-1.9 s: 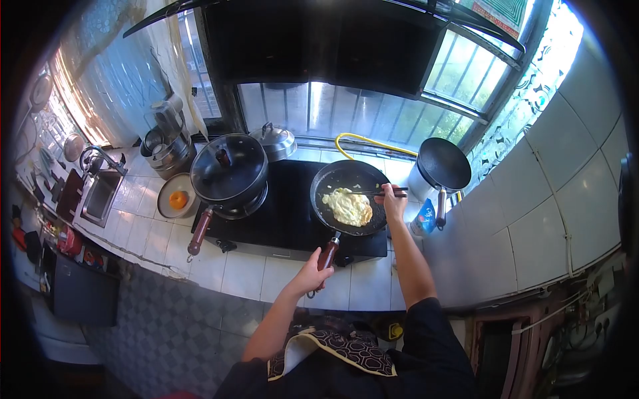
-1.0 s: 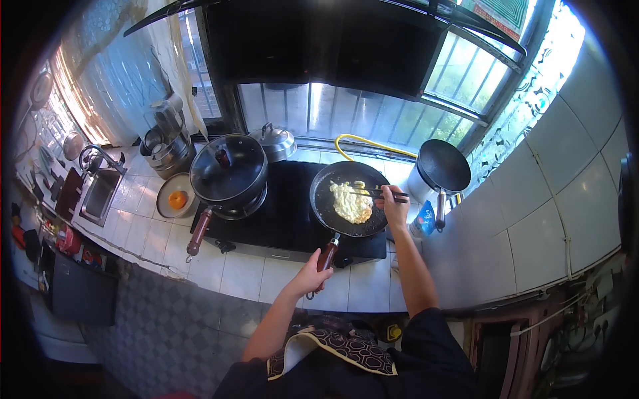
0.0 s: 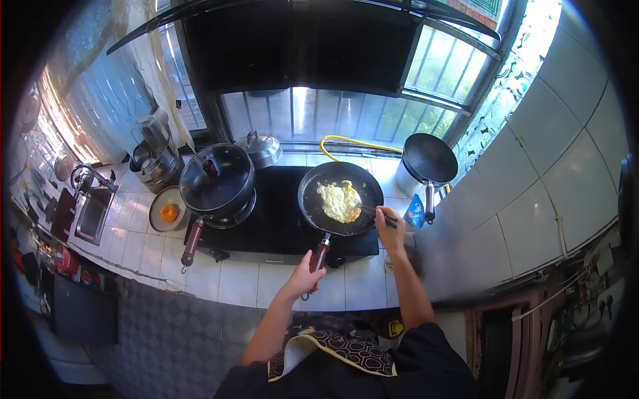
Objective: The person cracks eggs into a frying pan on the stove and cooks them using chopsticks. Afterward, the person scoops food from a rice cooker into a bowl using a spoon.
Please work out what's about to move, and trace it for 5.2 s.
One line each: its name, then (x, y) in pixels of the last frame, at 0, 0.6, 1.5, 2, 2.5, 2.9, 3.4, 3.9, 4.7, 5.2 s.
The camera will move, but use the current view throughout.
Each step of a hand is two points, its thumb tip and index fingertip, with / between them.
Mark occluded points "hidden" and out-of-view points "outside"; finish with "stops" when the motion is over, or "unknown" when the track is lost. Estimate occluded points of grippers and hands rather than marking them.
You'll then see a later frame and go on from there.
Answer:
pair of dark chopsticks: (377, 215) (401, 196) (394, 186) (399, 192) (370, 195) (374, 192) (368, 196) (383, 227) (375, 203) (353, 219)
left hand: (326, 272)/(310, 251) (309, 275)/(295, 249) (302, 274)/(293, 249) stops
right hand: (380, 211)/(379, 210) (399, 190)/(398, 190) (391, 181)/(390, 183) (399, 185)/(397, 187) (377, 186)/(374, 188) (377, 185)/(374, 186) (373, 189)/(370, 191) (389, 222)/(384, 220) (392, 199)/(385, 199) (356, 216)/(352, 214)

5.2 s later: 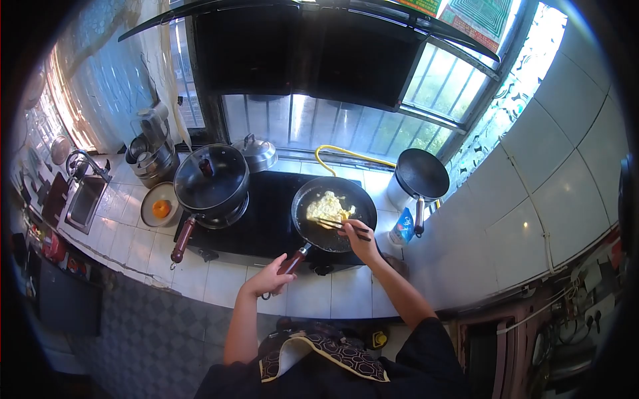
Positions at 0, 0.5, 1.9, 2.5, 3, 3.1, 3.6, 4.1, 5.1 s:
pair of dark chopsticks: (343, 227) (343, 229) (378, 209) (374, 210) (353, 224) (353, 223) (364, 231) (378, 231) (368, 224)
right hand: (347, 225)/(343, 223) (347, 233)/(343, 228) (391, 204)/(382, 202) (379, 206)/(375, 206) (360, 219)/(357, 218) (359, 219)/(355, 218) (370, 226)/(367, 225) (385, 228)/(382, 226) (375, 218)/(370, 219)

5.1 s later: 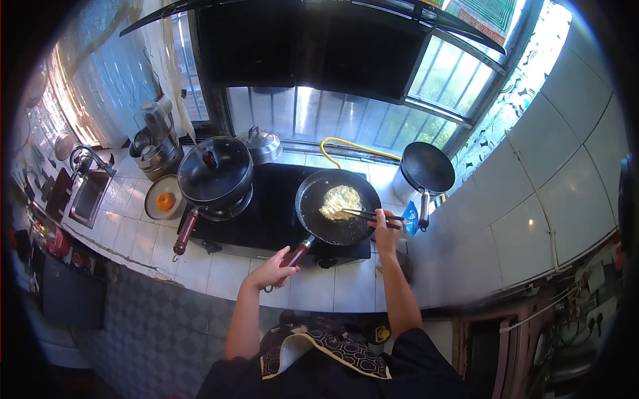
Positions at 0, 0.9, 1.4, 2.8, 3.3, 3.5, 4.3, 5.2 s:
pair of dark chopsticks: (372, 216) (382, 231) (378, 230) (379, 218) (374, 210) (372, 210) (361, 206) (371, 202)
right hand: (379, 211)/(375, 212) (390, 227)/(386, 228) (383, 225)/(380, 225) (386, 213)/(382, 214) (377, 205)/(374, 206) (380, 203)/(376, 205) (366, 201)/(364, 201) (374, 197)/(373, 197)

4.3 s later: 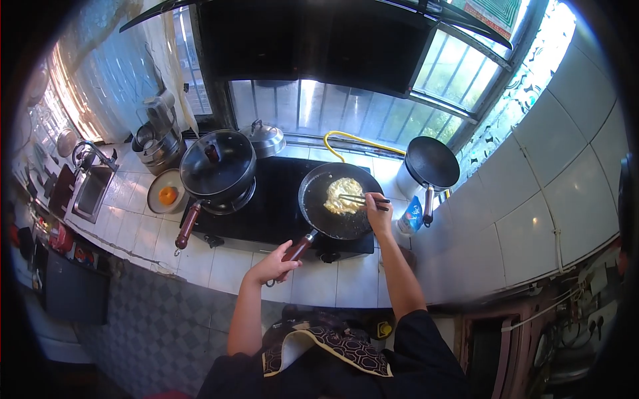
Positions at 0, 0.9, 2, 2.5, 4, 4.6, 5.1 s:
pair of dark chopsticks: (364, 200) (375, 196) (400, 245) (406, 241) (379, 224) (377, 212) (361, 220)
right hand: (370, 195)/(367, 195) (378, 192)/(377, 192) (406, 254)/(405, 249) (413, 252)/(411, 245) (385, 221)/(381, 220) (385, 208)/(381, 207) (361, 230)/(362, 222)

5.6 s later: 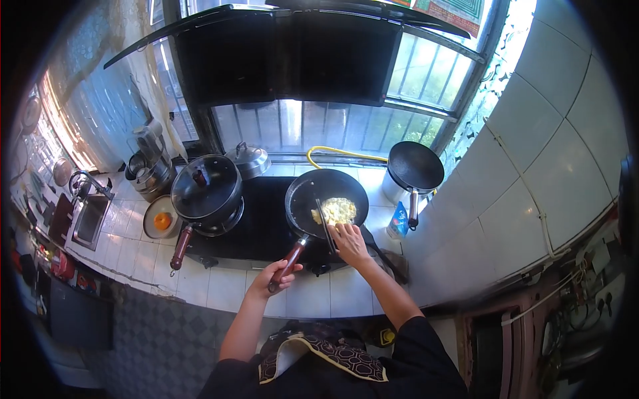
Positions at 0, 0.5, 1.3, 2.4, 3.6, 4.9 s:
left hand: (284, 261)/(297, 258) (274, 253)/(292, 259) (273, 266)/(283, 266) (226, 363)/(233, 360) outside outside
right hand: (335, 244)/(331, 227) (517, 295)/(531, 294) (549, 318)/(557, 310) outside unknown

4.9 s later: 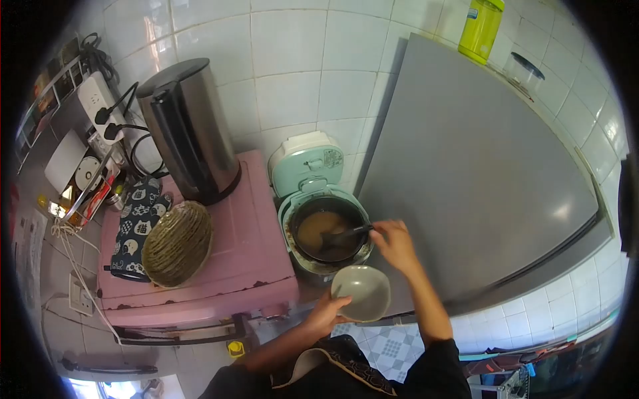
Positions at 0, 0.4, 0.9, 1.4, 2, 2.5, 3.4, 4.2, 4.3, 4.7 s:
pale gray-green bowl: (360, 293) (347, 294) (349, 296) (346, 288) (340, 263) (341, 248) (343, 274) (337, 264) (337, 262) (333, 242)
dark gray serving spoon: (344, 235) (339, 232) (351, 231) (323, 233) (340, 219) (355, 236) (335, 218) (336, 222) (341, 216) (357, 219)
left hand: (351, 298)/(348, 283) (336, 297)/(334, 286) (338, 300)/(337, 286) (337, 295)/(332, 282) (333, 270)/(331, 262) (322, 250)/(327, 246) (324, 274)/(331, 271) (322, 267)/(319, 259) (321, 265)/(320, 258) (315, 247)/(317, 244)
right hand: (372, 236)/(375, 227) (347, 227)/(351, 221) (363, 227)/(365, 223) (340, 232)/(342, 227) (367, 223)/(364, 218) (400, 236)/(394, 229) (343, 219)/(345, 213) (352, 220)/(356, 218) (359, 215)/(363, 213) (378, 221)/(382, 216)

